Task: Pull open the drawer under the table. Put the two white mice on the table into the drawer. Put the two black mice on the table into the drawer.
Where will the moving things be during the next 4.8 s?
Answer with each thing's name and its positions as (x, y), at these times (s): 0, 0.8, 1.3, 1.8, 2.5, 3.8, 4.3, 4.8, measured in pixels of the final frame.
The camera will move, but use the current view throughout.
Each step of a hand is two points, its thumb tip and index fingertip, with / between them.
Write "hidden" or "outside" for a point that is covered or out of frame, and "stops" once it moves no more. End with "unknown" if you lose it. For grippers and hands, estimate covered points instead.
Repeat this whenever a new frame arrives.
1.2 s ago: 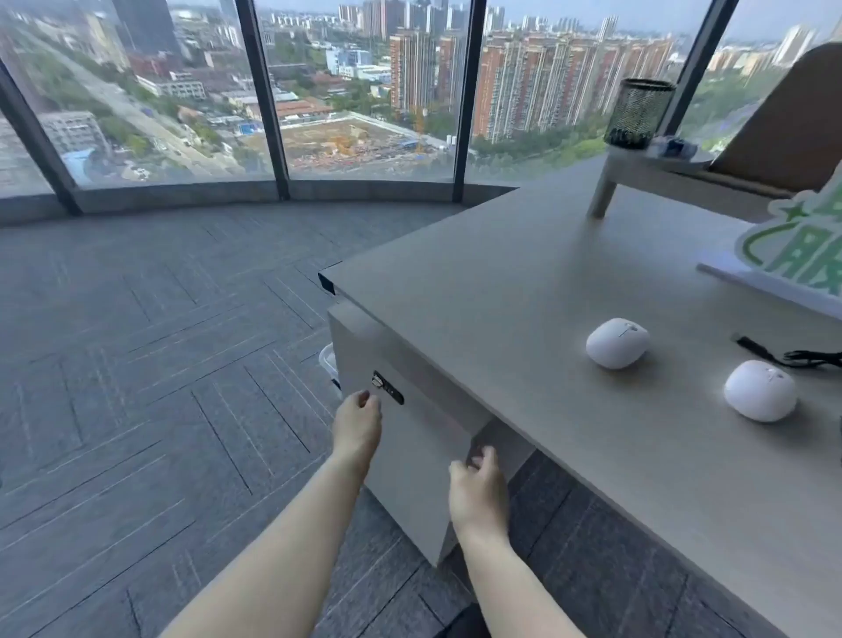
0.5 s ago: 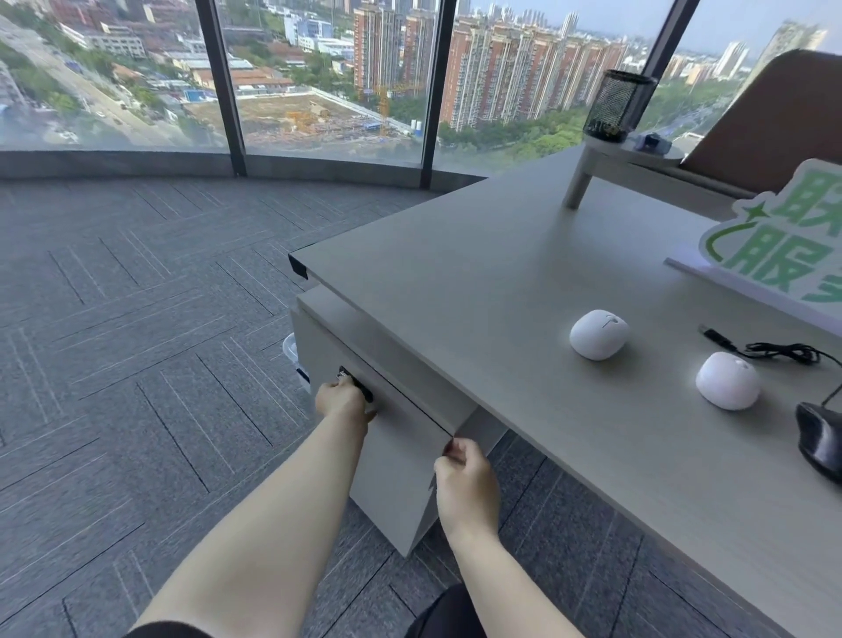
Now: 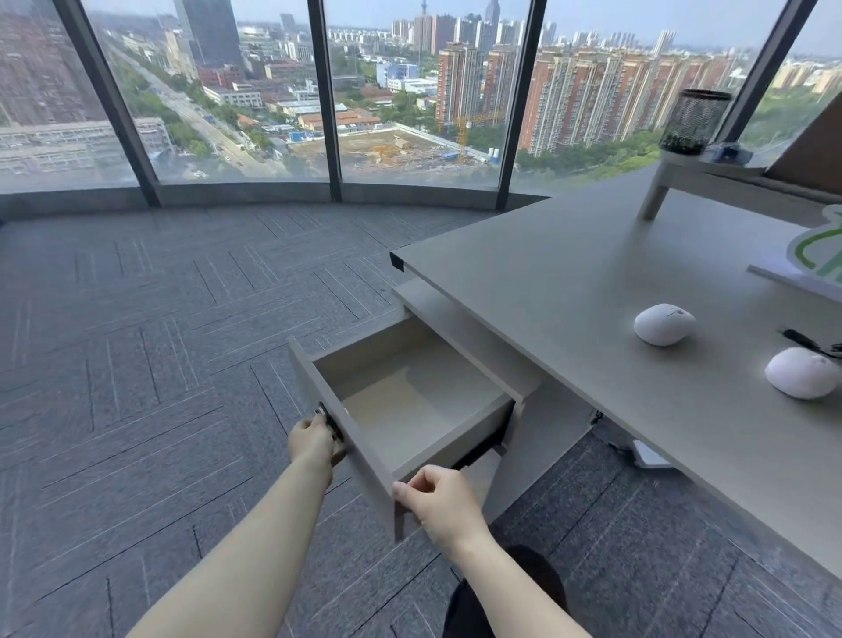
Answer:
gray desk drawer: (401, 405) (370, 436) (377, 422) stops
white wireless mouse: (664, 324) (664, 324) (664, 324) (668, 319) (360, 383) (362, 414) stops
white wireless mouse: (803, 372) (803, 372) (803, 372) (782, 360) (420, 376) (418, 414) stops
black wired mouse: outside outside outside outside outside outside outside (840, 282)
left hand: (323, 419)/(330, 420) (247, 412)/(242, 411) (633, 326)/(622, 302) (676, 333)/(664, 303) (372, 392)/(347, 377) (709, 355)/(710, 341) outside outside
right hand: (389, 484)/(408, 505) (370, 479)/(370, 499) (756, 370)/(777, 334) (763, 369)/(754, 361) (417, 391)/(419, 358) (822, 371)/(809, 344) outside outside

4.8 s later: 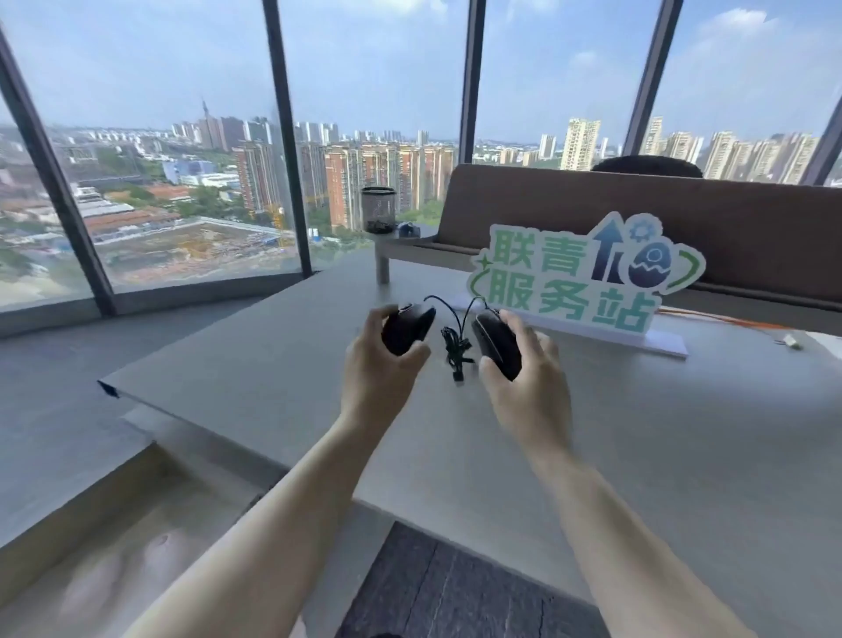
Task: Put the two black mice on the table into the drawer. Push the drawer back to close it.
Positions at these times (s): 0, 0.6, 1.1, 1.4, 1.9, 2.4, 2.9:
gray desk drawer: (118, 553) (118, 553) (118, 553) (118, 553) (118, 553) (101, 602) (166, 531)
black wired mouse: (407, 328) outside outside outside outside stops
black wired mouse: (497, 342) (73, 495) (89, 617) (87, 637) outside stops
left hand: (421, 345)/(405, 310) outside outside outside outside outside (65, 613)/(96, 585)
right hand: (485, 355)/(501, 308) (59, 519)/(81, 460) (90, 632)/(103, 579) (71, 630)/(93, 606) outside outside outside/(153, 634)

